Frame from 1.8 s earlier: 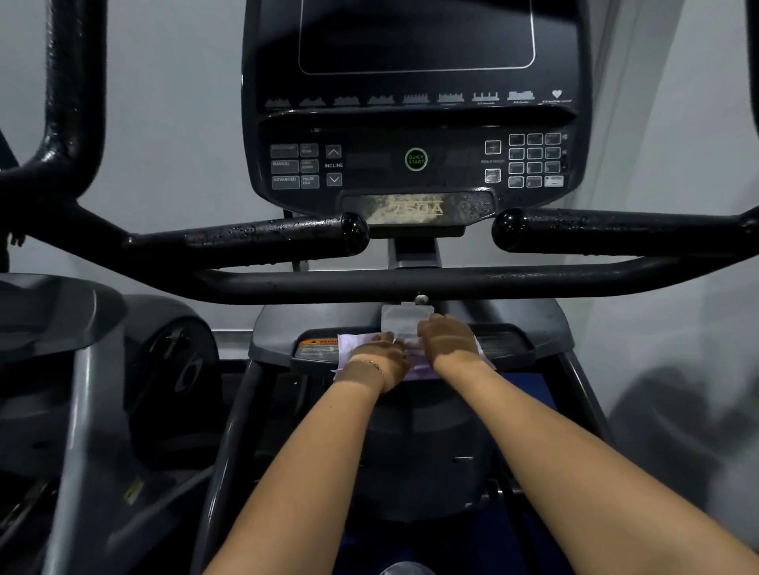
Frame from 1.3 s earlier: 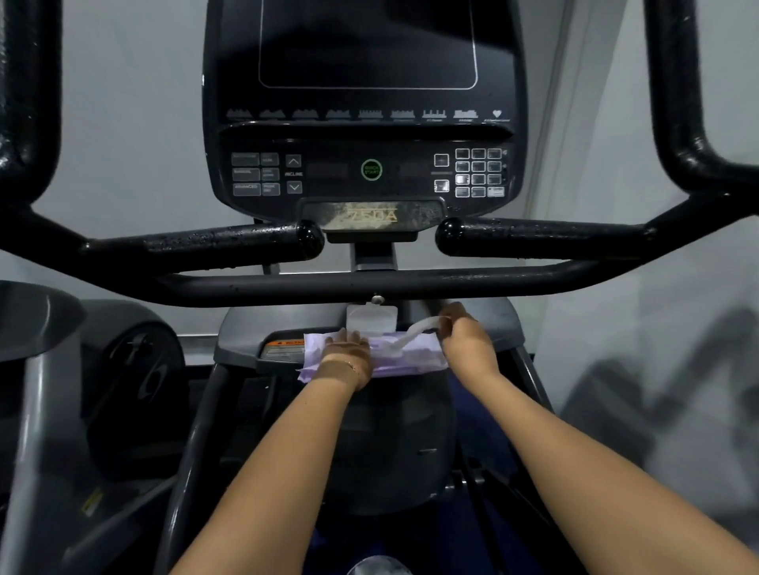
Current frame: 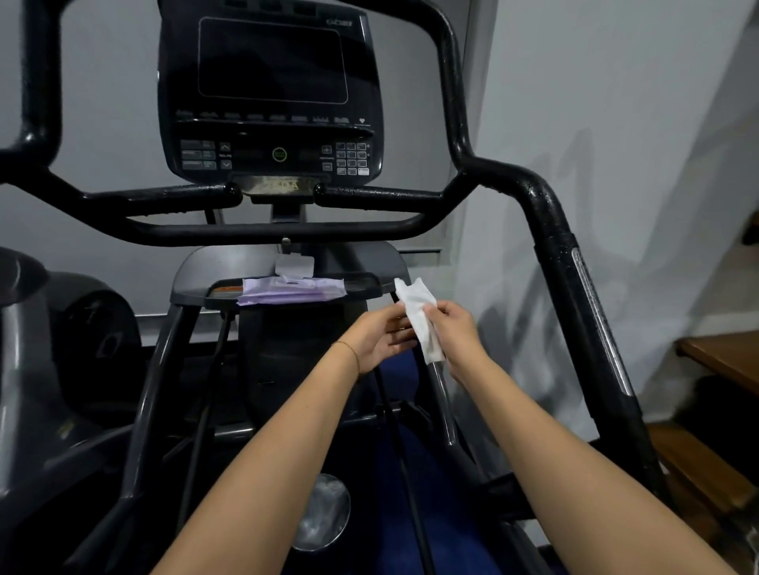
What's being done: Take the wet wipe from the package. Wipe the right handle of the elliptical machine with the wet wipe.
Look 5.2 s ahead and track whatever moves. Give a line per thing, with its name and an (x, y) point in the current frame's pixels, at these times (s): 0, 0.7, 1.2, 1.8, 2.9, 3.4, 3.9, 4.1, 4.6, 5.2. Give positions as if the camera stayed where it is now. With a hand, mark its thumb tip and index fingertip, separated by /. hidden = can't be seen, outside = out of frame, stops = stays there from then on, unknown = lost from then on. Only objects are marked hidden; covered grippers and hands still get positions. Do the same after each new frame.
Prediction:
white wet wipe: (421, 315) (384, 270) (375, 235) (355, 191) (374, 191) (396, 196) (388, 197) (408, 198) (408, 197) (421, 191)
left hand: (408, 306)/(422, 309) (374, 243)/(370, 238) (369, 217)/(369, 225) (315, 202)/(324, 169) (328, 194)/(338, 163) (313, 192)/(343, 165) stops
right hand: (426, 308)/(419, 309) (384, 257)/(387, 247) (382, 216)/(378, 216) (348, 201)/(334, 171) (354, 210)/(359, 178) (384, 201)/(386, 182) (376, 197)/(375, 186) (399, 197)/(398, 189) (400, 201)/(397, 191) (417, 193)/(412, 190)

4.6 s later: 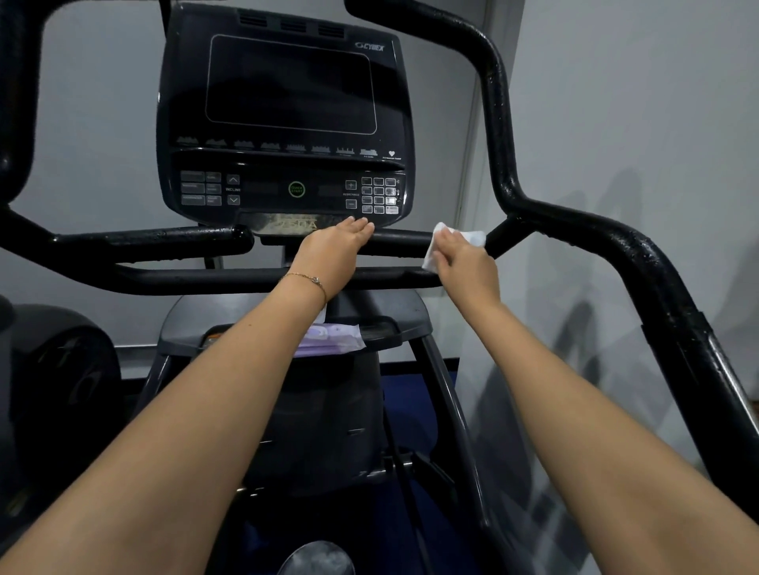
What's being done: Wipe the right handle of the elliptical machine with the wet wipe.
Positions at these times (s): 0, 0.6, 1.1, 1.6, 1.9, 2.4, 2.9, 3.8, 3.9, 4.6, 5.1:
white wet wipe: (451, 244) (466, 238) (464, 244) (458, 256) (455, 258) (440, 263) (401, 261) (415, 264) (425, 239) (407, 249) (432, 244)
left hand: (341, 239)/(373, 208) (341, 237)/(374, 208) (341, 237)/(374, 207) (341, 237)/(375, 207) (341, 237)/(375, 206) (338, 235)/(376, 207) (336, 230)/(374, 213) (338, 230)/(374, 214) (341, 231)/(372, 217) (353, 234)/(358, 211) (356, 229)/(359, 215)
right hand: (441, 249)/(436, 237) (462, 240)/(453, 236) (447, 256)/(446, 232) (466, 239)/(461, 232) (476, 250)/(472, 241) (440, 271)/(448, 269) (402, 265)/(406, 260) (417, 267)/(416, 254) (432, 250)/(426, 224) (415, 237)/(410, 230) (439, 239)/(433, 228)

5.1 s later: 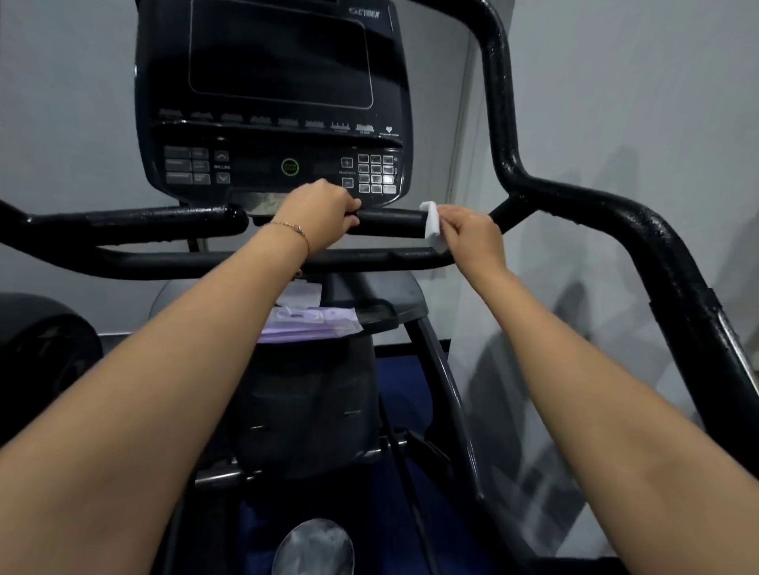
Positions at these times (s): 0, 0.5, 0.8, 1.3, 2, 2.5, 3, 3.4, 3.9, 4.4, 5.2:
white wet wipe: (433, 224) (465, 229) (472, 228) (464, 225) (487, 181) (472, 64) outside outside outside outside outside
left hand: (356, 208)/(358, 194) (357, 214)/(358, 196) (356, 215)/(358, 202) (390, 220)/(394, 209) (408, 189)/(391, 196) outside outside outside outside outside outside
right hand: (440, 219)/(434, 208) (478, 230)/(480, 236) (495, 233)/(480, 220) (488, 230)/(472, 219) (513, 169)/(501, 162) (488, 44)/(486, 54) outside outside outside outside outside

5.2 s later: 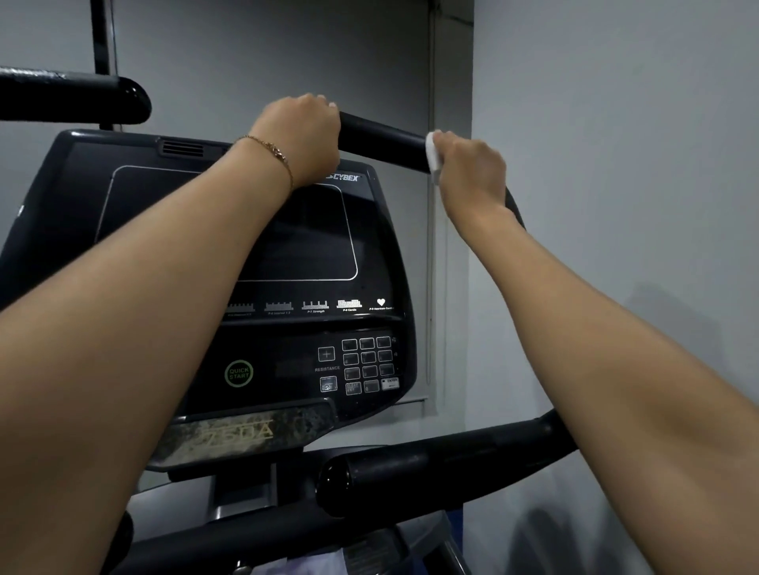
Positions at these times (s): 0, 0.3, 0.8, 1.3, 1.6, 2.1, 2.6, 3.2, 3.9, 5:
white wet wipe: (434, 155) (458, 167) (486, 200) (488, 197) (501, 221) (501, 228) (439, 172) (396, 162) (465, 145) (514, 268)
left hand: (315, 123)/(320, 102) (310, 122)/(319, 102) (306, 124)/(325, 90) (305, 123)/(321, 90) (308, 126)/(321, 93) (312, 126)/(317, 105) (311, 125)/(321, 101) (302, 126)/(326, 94) (320, 123)/(319, 105) (397, 164)/(396, 119)
right hand: (455, 151)/(442, 144) (484, 168)/(465, 170) (505, 191)/(504, 175) (502, 205)/(501, 186) (523, 232)/(517, 210) (522, 253)/(514, 225) (450, 178)/(444, 169) (384, 163)/(397, 160) (476, 157)/(458, 160) (538, 313)/(544, 265)

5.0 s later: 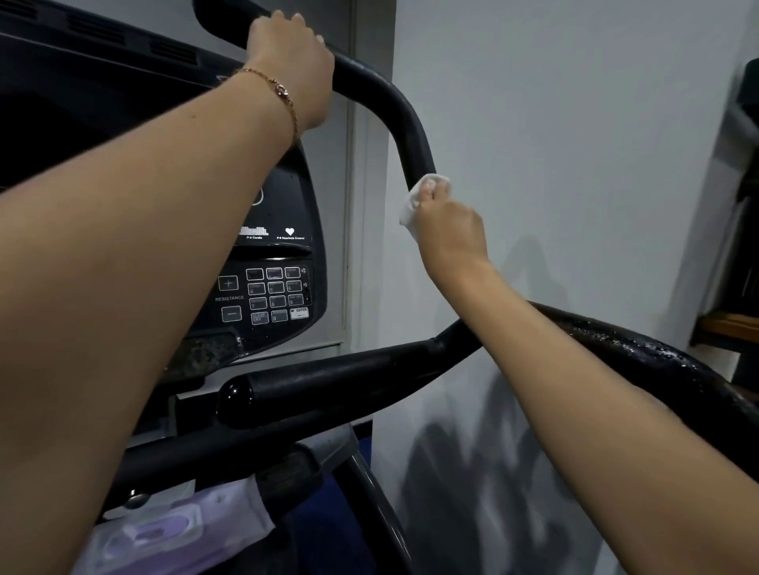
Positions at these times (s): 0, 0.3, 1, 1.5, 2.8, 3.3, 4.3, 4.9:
white wet wipe: (421, 203) (424, 221) (432, 228) (435, 238) (490, 298) (478, 323) (527, 343) (567, 341)
left hand: (307, 74)/(305, 18) (302, 89)/(308, 16) (421, 370)/(408, 330) (367, 316)/(339, 270) (374, 374)/(352, 346) (359, 379)/(349, 352) (371, 361)/(354, 340) (366, 365)/(352, 348)
right hand: (440, 246)/(448, 201) (444, 246)/(440, 186) (445, 238)/(447, 199) (448, 256)/(445, 222) (514, 316)/(498, 305) (518, 318)/(496, 308) (562, 332)/(544, 320) (613, 335)/(582, 324)

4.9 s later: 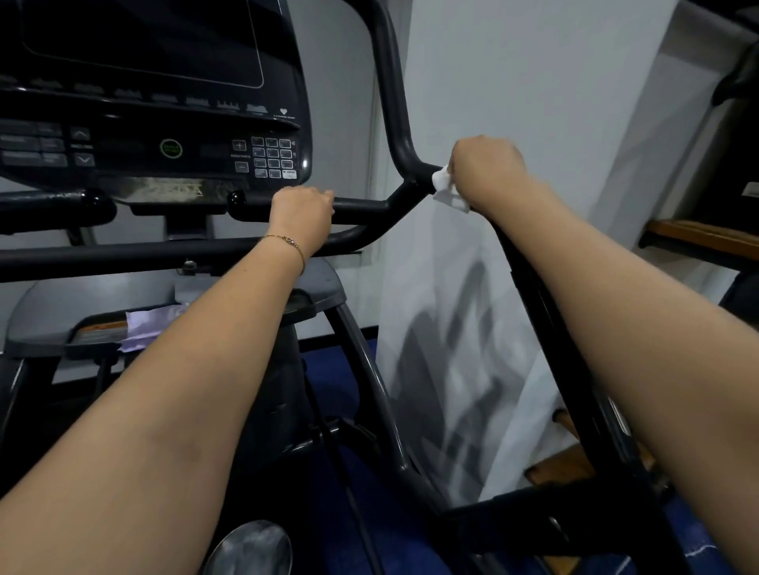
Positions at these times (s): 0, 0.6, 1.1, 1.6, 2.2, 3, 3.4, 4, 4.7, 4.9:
white wet wipe: (447, 186) (470, 191) (509, 194) (514, 245) (507, 226) (527, 258) (452, 273) (460, 210) (438, 198) (448, 202)
left hand: (325, 204)/(320, 195) (320, 205)/(318, 199) (425, 210)/(473, 161) (428, 200)/(481, 168) (437, 174)/(485, 166) (409, 188)/(470, 167) (390, 178)/(445, 162) (376, 180)/(442, 167) stops
right hand: (472, 180)/(462, 177) (499, 196)/(498, 203) (531, 185)/(512, 178) (544, 262)/(530, 213) (542, 229)/(535, 198) (552, 270)/(544, 238) (452, 277)/(448, 262) (443, 211)/(459, 198) (432, 202)/(439, 190) (437, 205)/(440, 192)

